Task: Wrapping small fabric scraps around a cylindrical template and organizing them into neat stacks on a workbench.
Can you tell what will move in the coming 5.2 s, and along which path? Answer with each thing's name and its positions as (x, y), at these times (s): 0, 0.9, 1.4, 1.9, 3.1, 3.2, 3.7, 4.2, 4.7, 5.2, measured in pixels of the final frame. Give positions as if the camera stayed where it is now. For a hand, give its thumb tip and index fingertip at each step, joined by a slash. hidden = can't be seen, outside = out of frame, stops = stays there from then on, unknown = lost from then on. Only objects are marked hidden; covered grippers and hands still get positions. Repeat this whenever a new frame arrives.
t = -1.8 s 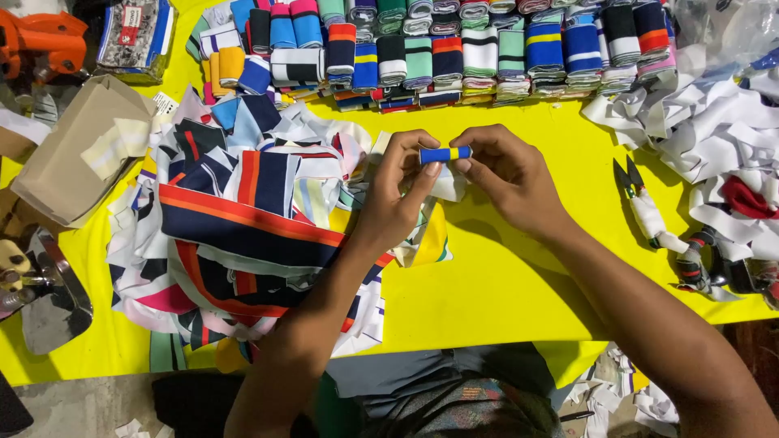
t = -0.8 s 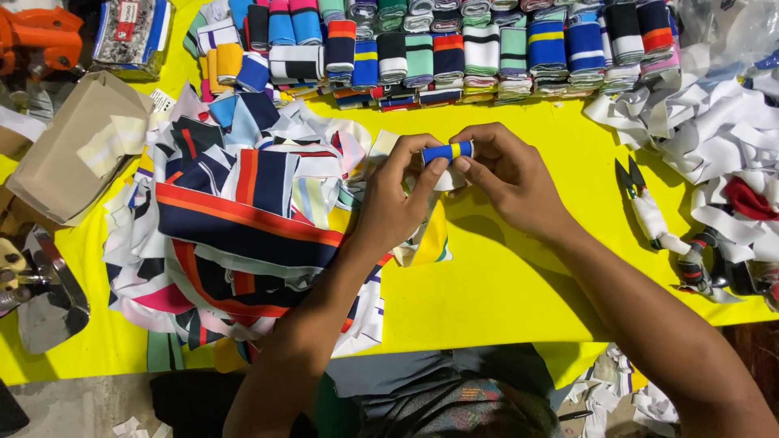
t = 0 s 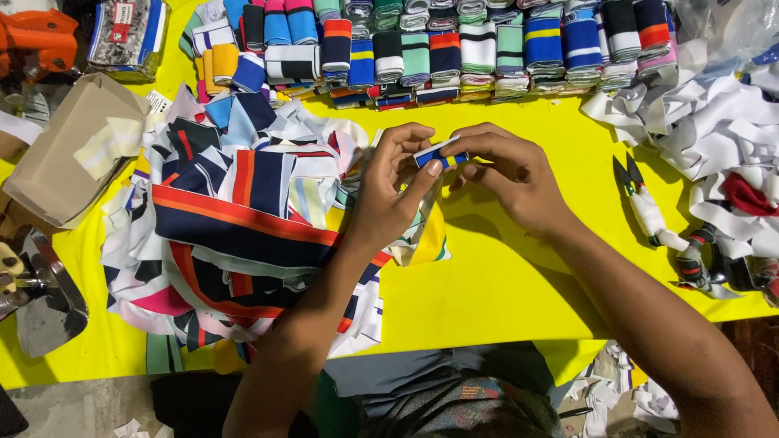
blue fabric roll with yellow stripe: (441, 156) (538, 94) hidden hidden (601, 34) stops
yellow, green and white fabric strip: (427, 240) (427, 240) (427, 240) (427, 240) (427, 240) (427, 240) (427, 240) (460, 200) (544, 148) (607, 157)
left hand: (434, 166)/(426, 130) (481, 187)/(481, 175) (558, 132)/(570, 111) (552, 97)/(588, 64) (683, 185)/(727, 148) (684, 184)/(727, 148) (471, 185)/(492, 166) (432, 181)/(434, 168) (519, 219)/(525, 224) (574, 264)/(551, 212)
right hand: (467, 166)/(450, 148) (552, 85)/(559, 65) unknown

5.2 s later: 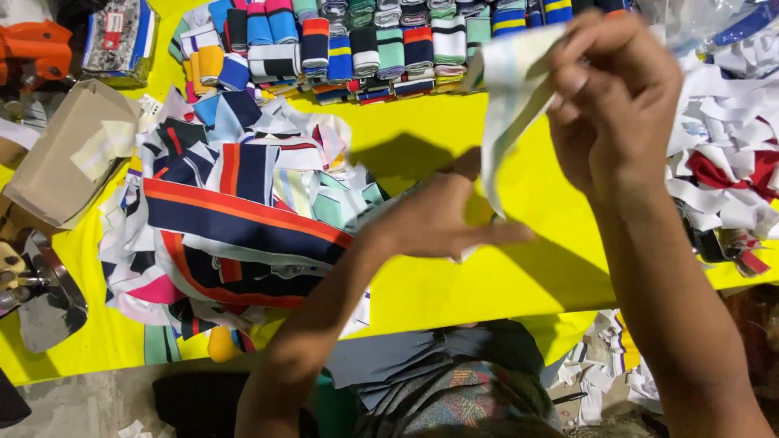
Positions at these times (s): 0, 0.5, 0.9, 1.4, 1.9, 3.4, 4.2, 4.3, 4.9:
yellow, green and white fabric strip: (511, 91) (441, 149) (443, 140) (441, 153) stops
left hand: (529, 223)/(515, 183) (430, 133)/(430, 113) (435, 145)/(432, 118) (418, 145)/(424, 132) (424, 149)/(426, 134) (427, 154)/(426, 134) (425, 153)/(430, 137) (425, 156)/(431, 141) (431, 157)/(424, 130)
right hand: (560, 72)/(561, 64) (470, 172)/(463, 152) (450, 124)/(439, 120) (459, 138)/(438, 127) (464, 142)/(436, 128) (448, 154)/(438, 139) stops

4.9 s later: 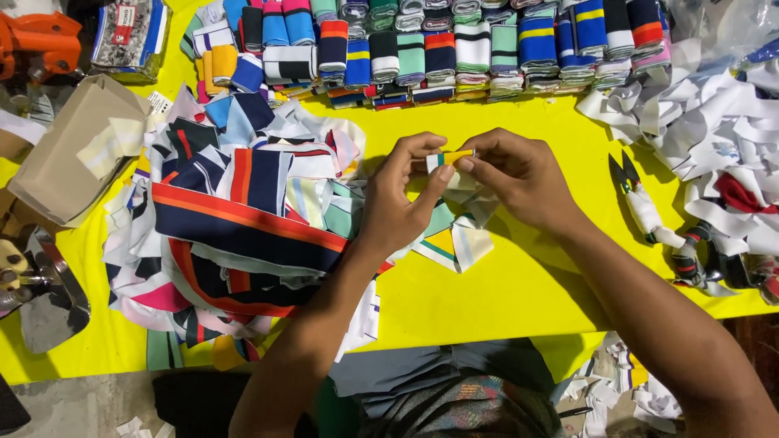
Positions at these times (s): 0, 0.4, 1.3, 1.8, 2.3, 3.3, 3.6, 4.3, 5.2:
right hand: (468, 170)/(459, 156) (466, 173)/(458, 156) (465, 170)/(454, 148) (466, 166)/(457, 153) (466, 168)/(457, 150) (465, 169)/(460, 154) (468, 166)/(458, 148) (470, 166)/(458, 140) (468, 166)/(461, 148)

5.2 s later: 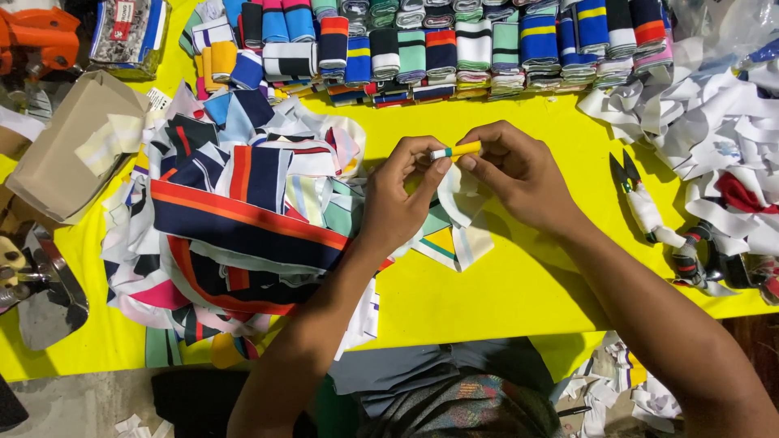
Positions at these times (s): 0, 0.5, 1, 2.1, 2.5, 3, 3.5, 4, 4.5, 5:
left hand: (444, 163)/(443, 145) (424, 157)/(443, 151) (445, 164)/(447, 134) (426, 159)/(442, 146) (443, 164)/(446, 144) (445, 163)/(447, 151) (455, 171)/(447, 133) (470, 178)/(452, 122) (441, 159)/(443, 142) (430, 159)/(440, 137)

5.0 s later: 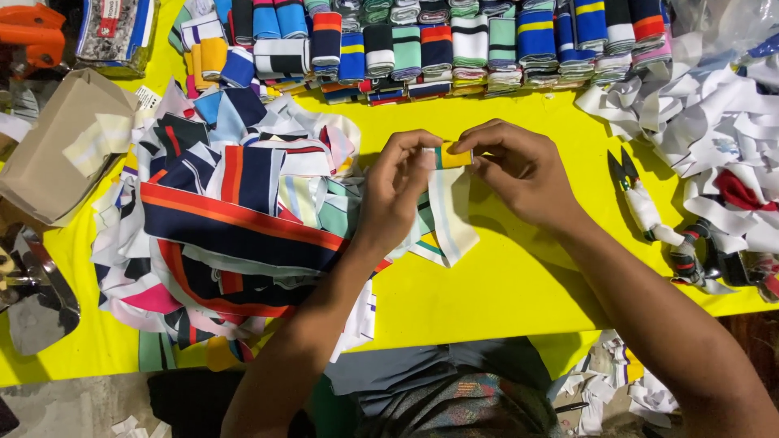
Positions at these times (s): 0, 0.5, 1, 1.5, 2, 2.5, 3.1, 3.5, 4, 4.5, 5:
left hand: (425, 161)/(435, 139) (446, 169)/(443, 143) (441, 167)/(442, 147) (438, 170)/(435, 149) (442, 164)/(442, 152) (440, 168)/(440, 148) (441, 169)/(439, 144) (444, 169)/(440, 146) (439, 166)/(441, 146) (439, 167)/(439, 144) (428, 166)/(436, 146)
right hand: (473, 160)/(458, 146) (465, 166)/(453, 154) (465, 167)/(457, 149) (470, 171)/(452, 150) (457, 171)/(452, 152) (458, 170)/(453, 150) (473, 169)/(455, 149) (465, 167)/(457, 152) (461, 169)/(454, 148) (463, 165)/(457, 145) (474, 165)/(457, 151)

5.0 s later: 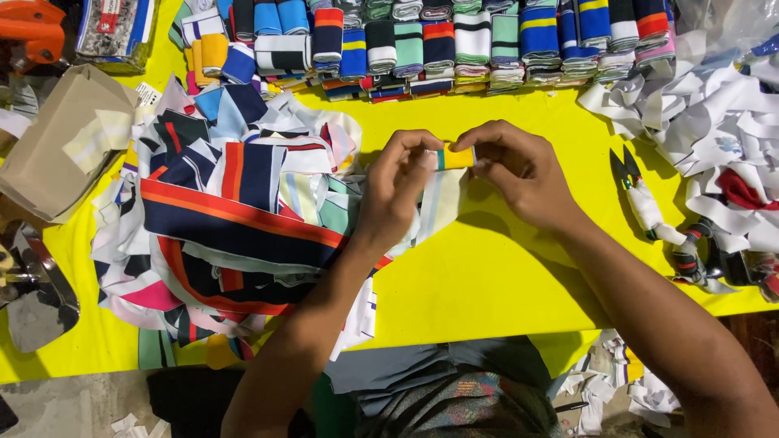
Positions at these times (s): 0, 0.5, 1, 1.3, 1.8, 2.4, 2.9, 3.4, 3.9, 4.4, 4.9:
yellow, green and white fabric strip: (453, 157) (454, 150) (452, 150) (454, 145) (447, 156) (454, 149) (504, 95) (462, 152) (454, 154) stops
left hand: (430, 162)/(437, 142) (443, 166)/(441, 140) (441, 162)/(440, 142) (441, 159)/(440, 138) (439, 167)/(433, 132) (444, 163)/(442, 142) (465, 206)/(461, 198) (447, 174)/(431, 132) (441, 168)/(441, 147) stops
right hand: (476, 162)/(459, 147) (462, 163)/(454, 146) (463, 164)/(455, 141) (467, 159)/(458, 138) (470, 162)/(452, 148) (465, 164)/(458, 146) (513, 107)/(517, 89) (472, 158)/(470, 142) (466, 167)/(459, 148) (474, 167)/(460, 145) (462, 169)/(452, 155)

